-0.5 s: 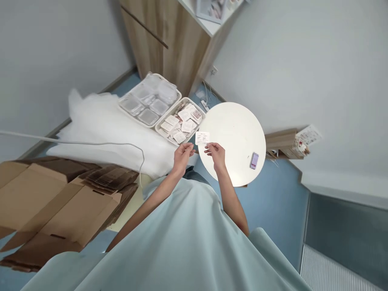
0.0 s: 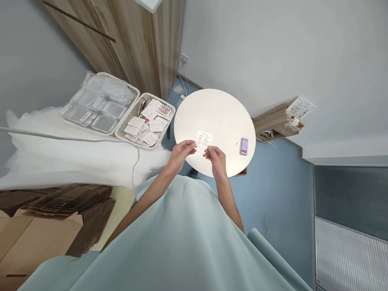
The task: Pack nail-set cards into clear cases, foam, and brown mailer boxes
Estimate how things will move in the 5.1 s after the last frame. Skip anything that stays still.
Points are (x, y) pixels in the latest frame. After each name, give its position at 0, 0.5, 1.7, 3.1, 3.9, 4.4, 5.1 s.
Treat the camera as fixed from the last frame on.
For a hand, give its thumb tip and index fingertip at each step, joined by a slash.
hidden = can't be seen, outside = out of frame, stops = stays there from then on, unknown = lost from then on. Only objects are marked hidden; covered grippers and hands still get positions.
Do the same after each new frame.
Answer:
white card with pink press-on nails: (204, 141) (218, 137) (215, 143) (213, 144) (215, 148) (210, 139) (216, 143)
left hand: (197, 143)/(195, 144) (221, 141)/(218, 138) (211, 141)/(215, 145) (213, 149)/(201, 137) (209, 145)/(219, 149) (214, 146)/(208, 140) (215, 142)/(208, 142)
right hand: (209, 146)/(207, 150) (221, 143)/(218, 146) (223, 140)/(221, 146) (222, 138)/(221, 145) (225, 139)/(219, 145) (220, 138)/(216, 141) (222, 141)/(221, 145)

